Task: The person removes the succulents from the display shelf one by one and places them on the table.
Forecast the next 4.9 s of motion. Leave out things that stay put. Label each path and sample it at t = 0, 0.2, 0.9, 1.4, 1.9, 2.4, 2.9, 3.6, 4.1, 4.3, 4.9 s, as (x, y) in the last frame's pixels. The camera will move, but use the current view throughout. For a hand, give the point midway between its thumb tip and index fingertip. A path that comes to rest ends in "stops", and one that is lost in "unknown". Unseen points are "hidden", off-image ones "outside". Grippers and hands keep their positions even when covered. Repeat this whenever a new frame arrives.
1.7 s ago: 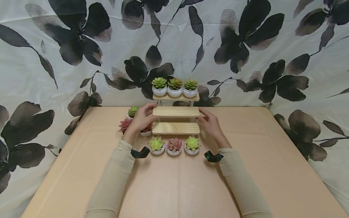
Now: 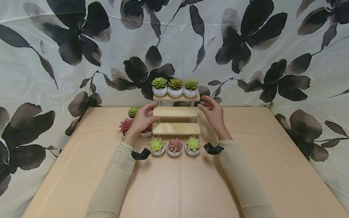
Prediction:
green succulent in white pot: (191, 88) (191, 88) (191, 88) (191, 88) (191, 87) (193, 87) (197, 89) (202, 94) (206, 98) (208, 100) (210, 105)
right hand: (200, 100) (200, 97) (193, 90) (190, 89) (188, 89) (190, 87) (195, 88) (201, 95) (205, 99) (206, 101) (208, 106)

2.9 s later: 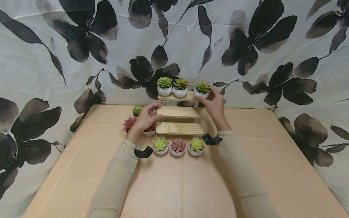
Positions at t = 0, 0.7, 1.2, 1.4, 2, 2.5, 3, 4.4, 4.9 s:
green succulent in white pot: (202, 90) (207, 95) (211, 100) (212, 102) (214, 107) (214, 109) (214, 111) (212, 119) (211, 122)
right hand: (200, 90) (206, 96) (210, 101) (211, 103) (213, 108) (212, 109) (212, 112) (211, 120) (210, 122)

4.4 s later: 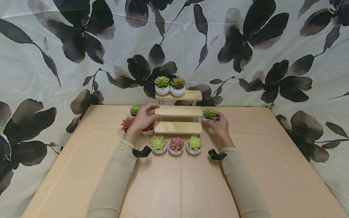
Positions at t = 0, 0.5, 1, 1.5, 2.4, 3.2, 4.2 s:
right hand: (209, 117) (208, 119) (207, 120) (208, 116) (211, 110) (209, 104) (200, 97)

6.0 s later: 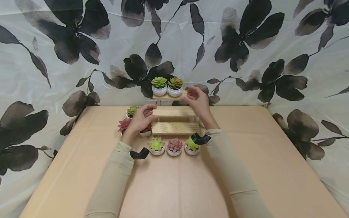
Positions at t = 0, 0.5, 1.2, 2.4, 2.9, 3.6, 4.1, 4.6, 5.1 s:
red-tipped green succulent in white pot: (175, 87) (175, 87) (175, 86) (175, 87) (178, 87) (184, 89) (189, 93) (194, 96) (199, 100)
right hand: (184, 92) (181, 91) (176, 88) (173, 87) (176, 87) (182, 89) (187, 93) (193, 96) (198, 100)

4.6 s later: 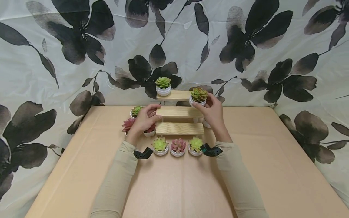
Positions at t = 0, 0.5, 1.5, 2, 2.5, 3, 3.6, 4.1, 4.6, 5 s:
red-tipped green succulent in white pot: (198, 97) (204, 101) (214, 104) (219, 104) (224, 105) (225, 107) (226, 110) (226, 112) (225, 115) (224, 117)
right hand: (197, 97) (202, 101) (213, 102) (218, 103) (223, 104) (225, 106) (225, 109) (225, 112) (225, 115) (224, 117)

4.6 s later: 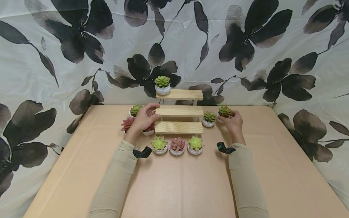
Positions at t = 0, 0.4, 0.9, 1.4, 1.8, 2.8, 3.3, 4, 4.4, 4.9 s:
right hand: (224, 114) (223, 116) (224, 115) (226, 110) (226, 107) (214, 96) (204, 94) (188, 91) (179, 90) (169, 87)

